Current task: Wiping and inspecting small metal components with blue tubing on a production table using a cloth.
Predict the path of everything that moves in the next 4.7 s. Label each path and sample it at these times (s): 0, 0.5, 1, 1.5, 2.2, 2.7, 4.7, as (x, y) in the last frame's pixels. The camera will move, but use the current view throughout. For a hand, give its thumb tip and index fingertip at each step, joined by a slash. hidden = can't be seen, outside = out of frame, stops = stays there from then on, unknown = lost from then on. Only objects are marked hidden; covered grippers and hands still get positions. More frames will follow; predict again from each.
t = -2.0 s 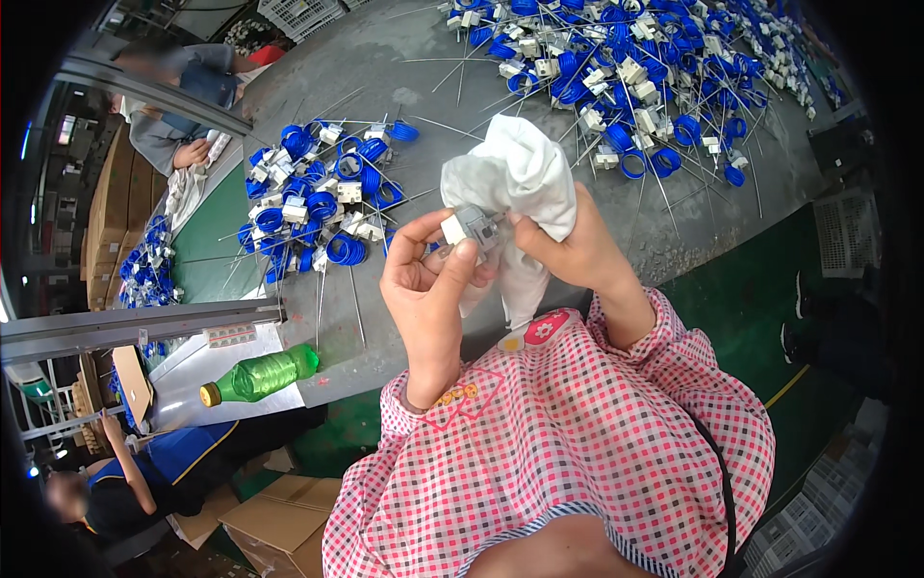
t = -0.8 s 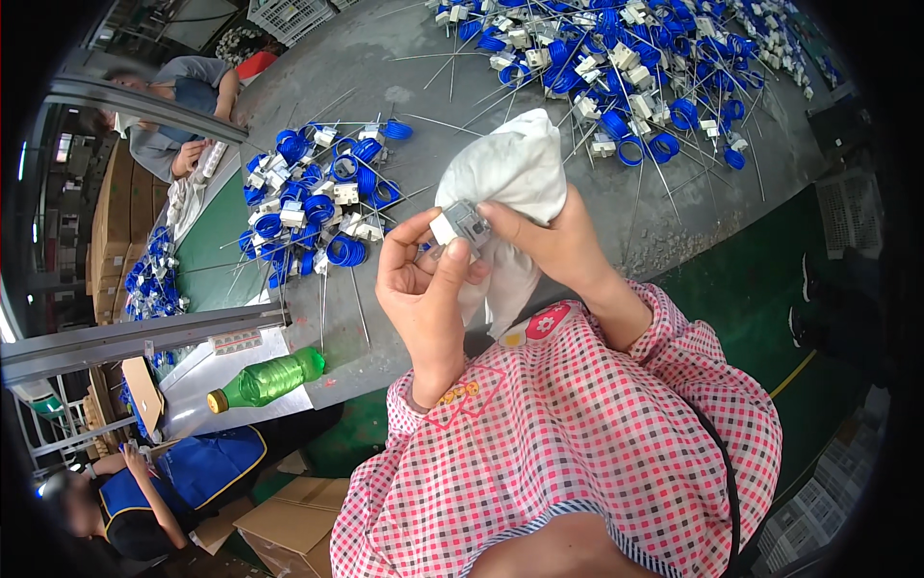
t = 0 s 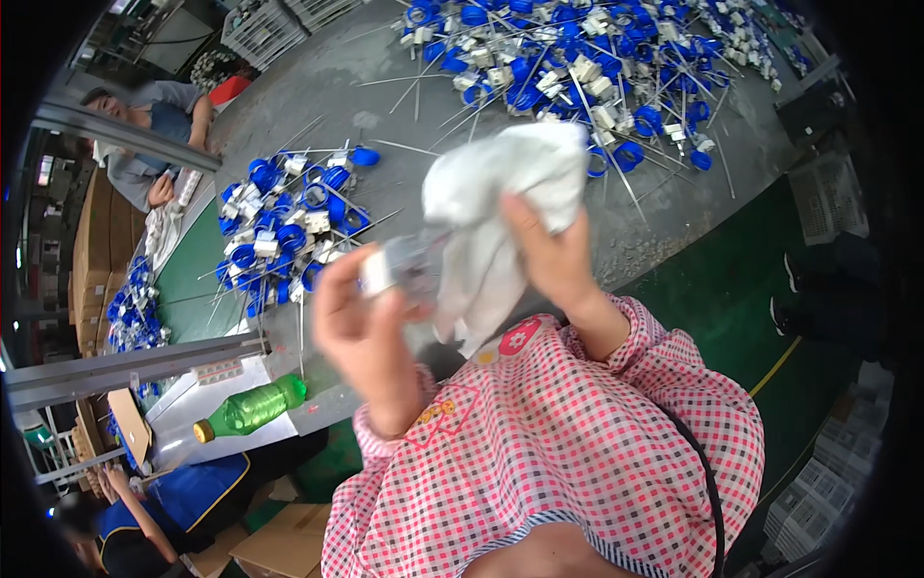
white wiping cloth: (495, 210) (649, 212) (653, 249) (653, 268) (624, 183) (609, 178) (466, 207)
metal component with blue coil: (399, 269) (244, 236) hidden hidden hidden hidden hidden
left hand: (374, 281)/(350, 258) (256, 222)/(230, 226) (212, 145)/(221, 128) (247, 86)/(279, 43) (469, 87)/(458, 76) (503, 102)/(489, 90) (477, 271)/(448, 240)
right hand: (514, 195)/(513, 163) (711, 198)/(674, 167) (683, 266)/(674, 224) (675, 296)/(660, 245) (670, 192)/(650, 163) (660, 178)/(643, 154) (519, 226)/(498, 191)

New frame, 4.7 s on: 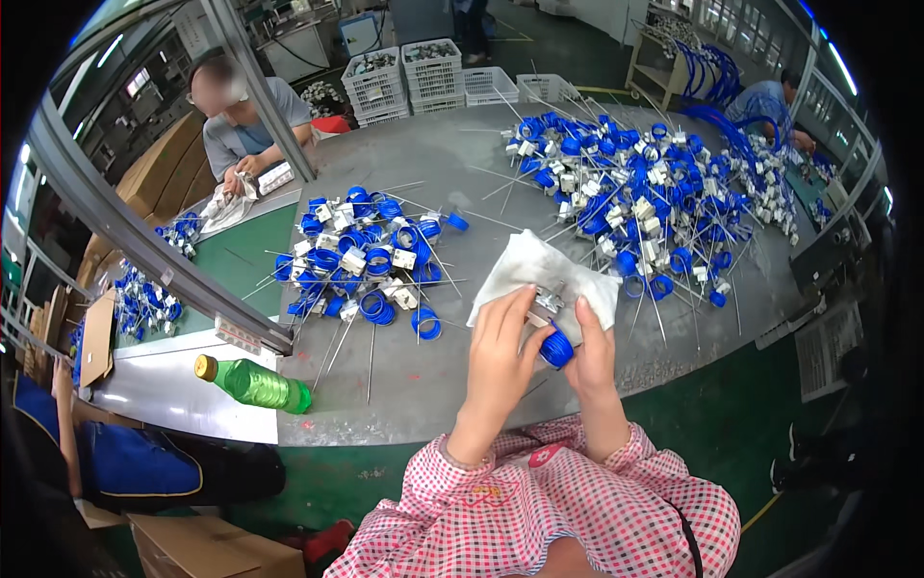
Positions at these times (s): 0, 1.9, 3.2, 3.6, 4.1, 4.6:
white wiping cloth: (546, 277) (550, 337) (593, 334) (534, 341) (572, 321) (613, 318)
metal component with blue coil: (547, 306) (475, 336) (493, 324) (495, 368) (539, 330) (492, 333)
left hand: (540, 329)/(534, 289) (492, 338)/(461, 305) (493, 337)/(477, 309) (498, 340)/(485, 310) (532, 352)/(514, 317) (480, 347)/(473, 300)
right hand: (583, 300)/(571, 274) (543, 381)/(546, 351) (632, 327)/(632, 304) (559, 388)/(571, 350) (581, 356)/(579, 325) (670, 323)/(649, 293)

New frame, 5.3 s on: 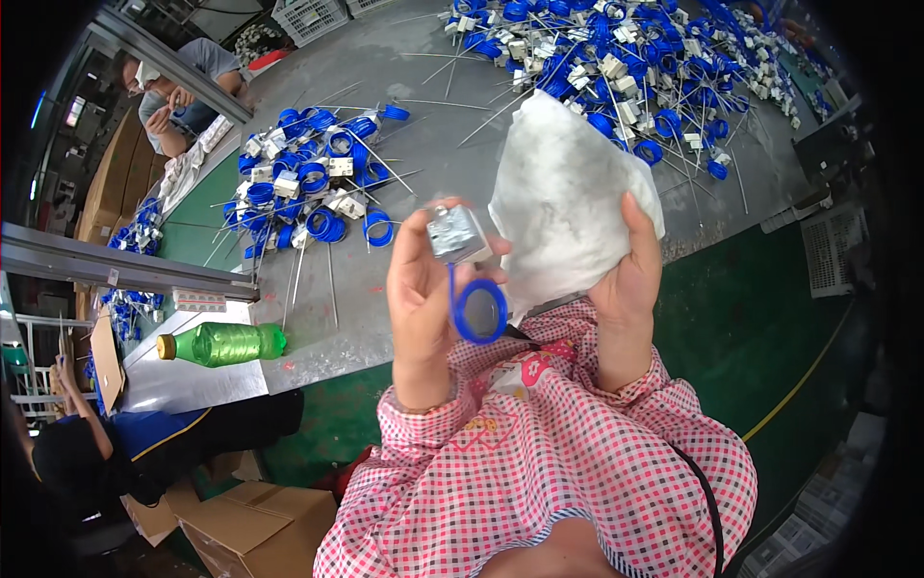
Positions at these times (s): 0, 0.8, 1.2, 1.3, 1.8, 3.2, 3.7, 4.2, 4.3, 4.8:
white wiping cloth: (566, 199) (545, 226) (584, 216) (595, 202) (534, 244) (582, 216) (552, 234) (541, 254) (543, 241) (535, 253)
metal component with blue coil: (456, 238) (511, 261) (510, 244) (517, 244) (519, 288) (507, 266) (514, 265) (510, 265) (504, 265) (503, 269)
left hand: (467, 263)/(440, 198) (523, 257)/(499, 230) (519, 254)/(495, 230) (524, 262)/(499, 232) (526, 260)/(504, 230) (495, 270)/(501, 261) (498, 270)/(508, 268) (500, 271)/(506, 273) (497, 271)/(502, 272) (486, 273)/(499, 275)
right hand: (631, 199)/(597, 164) (538, 287)/(547, 238) (609, 225)/(611, 196) (632, 191)/(632, 164) (547, 274)/(547, 250) (662, 214)/(626, 168) (534, 262)/(535, 217) (540, 244)/(537, 205) (531, 250)/(531, 206) (537, 240)/(532, 196)

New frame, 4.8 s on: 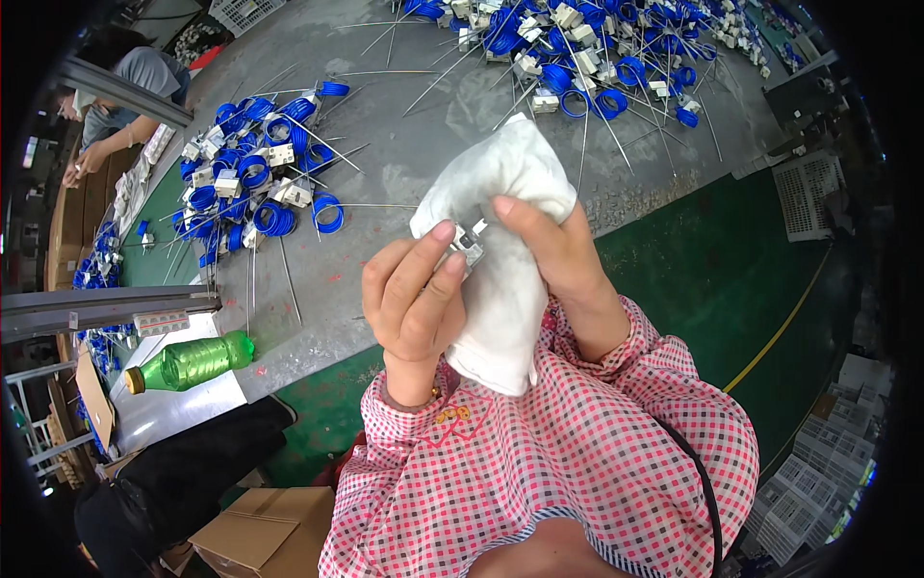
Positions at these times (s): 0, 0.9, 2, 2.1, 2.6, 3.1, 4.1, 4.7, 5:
white wiping cloth: (498, 224) (509, 206) (507, 219) (505, 219) (505, 218) (501, 216) (516, 209) (507, 203) (507, 207)
metal component with blue coil: (463, 247) (471, 243) (460, 257) (461, 256) (458, 256) (440, 254) (453, 263) (447, 269) (443, 271)
left hand: (446, 252)/(459, 256) (456, 248)/(465, 249) (443, 257)/(452, 261) (445, 258)/(453, 265) (444, 259)/(448, 265) (422, 260)/(429, 258) (435, 262)/(442, 267) (436, 263)/(432, 278) (436, 263)/(427, 279)
right hand: (499, 209)/(488, 160) (498, 220)/(495, 155) (519, 203)/(508, 141) (520, 201)/(505, 144) (521, 212)/(495, 155) (533, 226)/(506, 157) (535, 200)/(516, 159) (518, 222)/(505, 168) (533, 228)/(512, 168)

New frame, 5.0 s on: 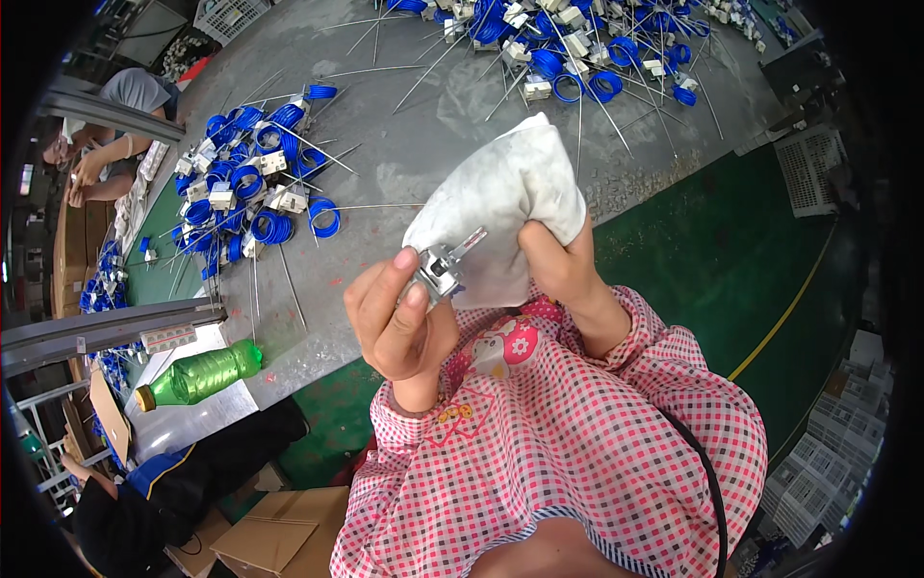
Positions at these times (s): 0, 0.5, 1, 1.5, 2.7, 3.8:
white wiping cloth: (501, 202) (496, 207) (499, 193) (533, 189) (525, 159) (533, 153)
metal component with blue coil: (437, 273) (434, 269) (438, 265) (224, 206) hidden hidden
green plastic bottle with yellow cap: (201, 376) (201, 376) (201, 376) (201, 376) (202, 379) (374, 240)
left hand: (432, 264)/(419, 284) (432, 264)/(417, 281) (429, 263)/(420, 272) (238, 210)/(202, 191) (222, 352)/(192, 390) (352, 295)/(337, 212)
right hand: (529, 222)/(503, 161) (528, 216)/(495, 165) (520, 211)/(499, 156) (579, 152)/(554, 136) (562, 145)/(533, 121) (599, 149)/(534, 114)

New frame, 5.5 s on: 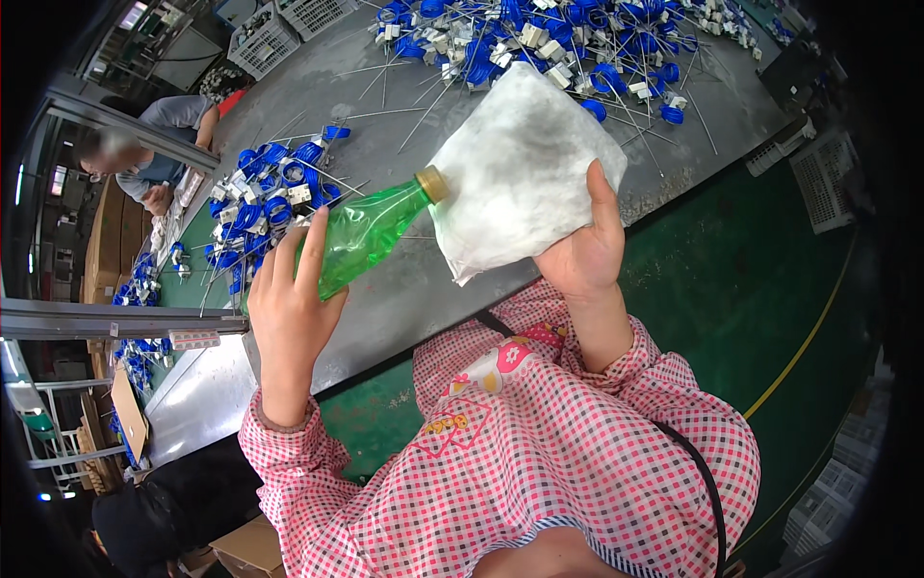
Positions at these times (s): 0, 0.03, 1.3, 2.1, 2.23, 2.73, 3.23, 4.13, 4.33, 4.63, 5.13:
white wiping cloth: (523, 171) (522, 169) (518, 167) (521, 169) (518, 172) (497, 180) (516, 172) (614, 104) (619, 104) (623, 107) (629, 113)
green plastic bottle with yellow cap: (351, 238) (350, 242) (364, 246) (373, 262) (368, 258) (301, 311) (241, 394) (221, 352) stops
left hand: (332, 280)/(327, 209) (331, 284)/(326, 213) (337, 283)/(336, 216) (345, 298)/(351, 228) (348, 300)/(344, 231) (333, 315)/(266, 317) (253, 368)/(231, 408) (334, 135)/(317, 109) (429, 38)/(421, 32) (455, 48)/(436, 50) (433, 64)/(405, 64)
right hand: (600, 165)/(543, 133) (601, 163)/(544, 131) (590, 162)/(540, 130) (600, 161)/(546, 129) (602, 161)/(548, 130) (563, 162)/(530, 139) (589, 141)/(547, 126) (694, 103)/(659, 73) (709, 117)/(679, 81) unknown

